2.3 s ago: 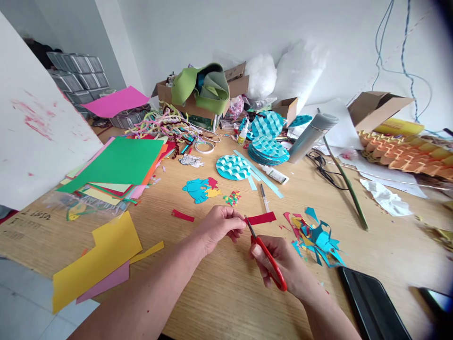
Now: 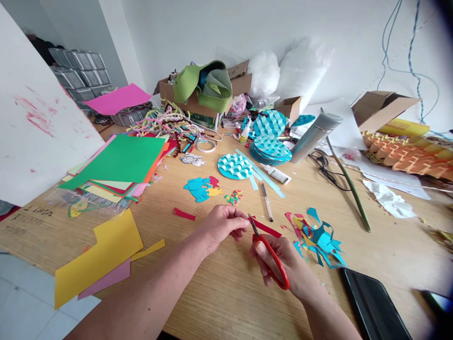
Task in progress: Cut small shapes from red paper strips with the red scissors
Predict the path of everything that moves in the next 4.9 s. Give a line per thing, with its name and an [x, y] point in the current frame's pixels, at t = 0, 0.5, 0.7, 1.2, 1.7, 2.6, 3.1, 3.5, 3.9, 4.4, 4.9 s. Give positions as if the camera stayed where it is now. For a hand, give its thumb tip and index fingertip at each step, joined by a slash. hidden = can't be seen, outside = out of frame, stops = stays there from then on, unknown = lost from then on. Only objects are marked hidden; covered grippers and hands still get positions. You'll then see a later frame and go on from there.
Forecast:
red-handled scissors: [267, 250] [267, 251] [267, 251] [267, 251] [267, 252] [267, 251] [266, 249] [297, 237] [299, 236] [299, 236] [280, 238]
red paper strip: [266, 229] [264, 232] [264, 232] [265, 231] [264, 233] [265, 232] [265, 230] [254, 221] [263, 219] [264, 219] [250, 231]
left hand: [253, 223]/[247, 223] [252, 222]/[247, 222] [250, 221]/[246, 222] [252, 224]/[246, 224] [248, 224]/[245, 223] [251, 222]/[245, 220] [252, 220]/[246, 218] [247, 214]/[241, 214] [240, 215]/[237, 216] [222, 217]/[226, 223] [248, 216]/[249, 214]
right hand: [249, 245]/[259, 261] [248, 247]/[261, 263] [247, 247]/[261, 262] [246, 249]/[262, 265] [246, 251]/[264, 265] [247, 248]/[263, 265] [249, 241]/[256, 261] [267, 224]/[274, 229] [270, 224]/[275, 227] [273, 223]/[276, 227] [256, 232]/[262, 233]

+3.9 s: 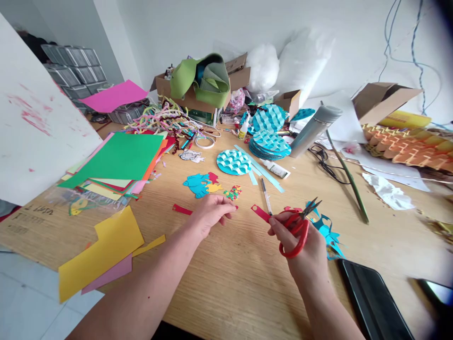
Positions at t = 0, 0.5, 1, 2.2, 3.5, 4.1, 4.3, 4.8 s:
red-handled scissors: [297, 229] [297, 228] [278, 231] [279, 234] [257, 244] stops
red paper strip: [261, 213] [262, 213] [248, 225] [249, 211] [235, 201] [238, 207] stops
left hand: [239, 210]/[236, 211] [221, 212]/[225, 218] [247, 211]/[248, 208] [260, 222]/[256, 223] [244, 205]/[243, 207] [250, 211]/[247, 214] stops
right hand: [268, 218]/[274, 221] [271, 217]/[275, 220] [255, 226]/[261, 227] [251, 228]/[257, 226] [239, 237]/[251, 255] [245, 233]/[248, 251] stops

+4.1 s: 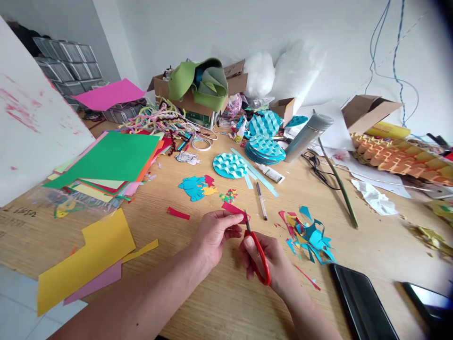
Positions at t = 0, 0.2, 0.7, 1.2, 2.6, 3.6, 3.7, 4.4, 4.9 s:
right hand: [241, 237]/[243, 256] [242, 236]/[240, 255] [242, 236]/[241, 254] [242, 236]/[241, 253] [241, 238]/[244, 256] [240, 241]/[248, 261] stops

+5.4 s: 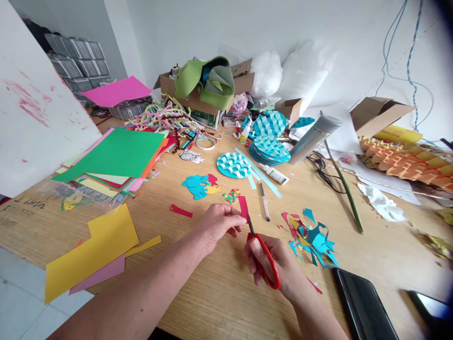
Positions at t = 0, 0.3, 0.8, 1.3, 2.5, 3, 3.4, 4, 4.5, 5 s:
red paper strip: [244, 208] [245, 208] [248, 208] [248, 211] [256, 216] [258, 215] [260, 219] [261, 221] [261, 222] [262, 224]

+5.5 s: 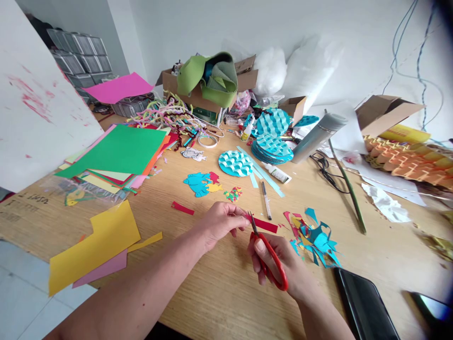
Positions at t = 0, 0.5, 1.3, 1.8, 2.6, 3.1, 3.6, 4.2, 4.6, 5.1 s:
red paper strip: [265, 225] [262, 230] [263, 230] [260, 231] [249, 217] stops

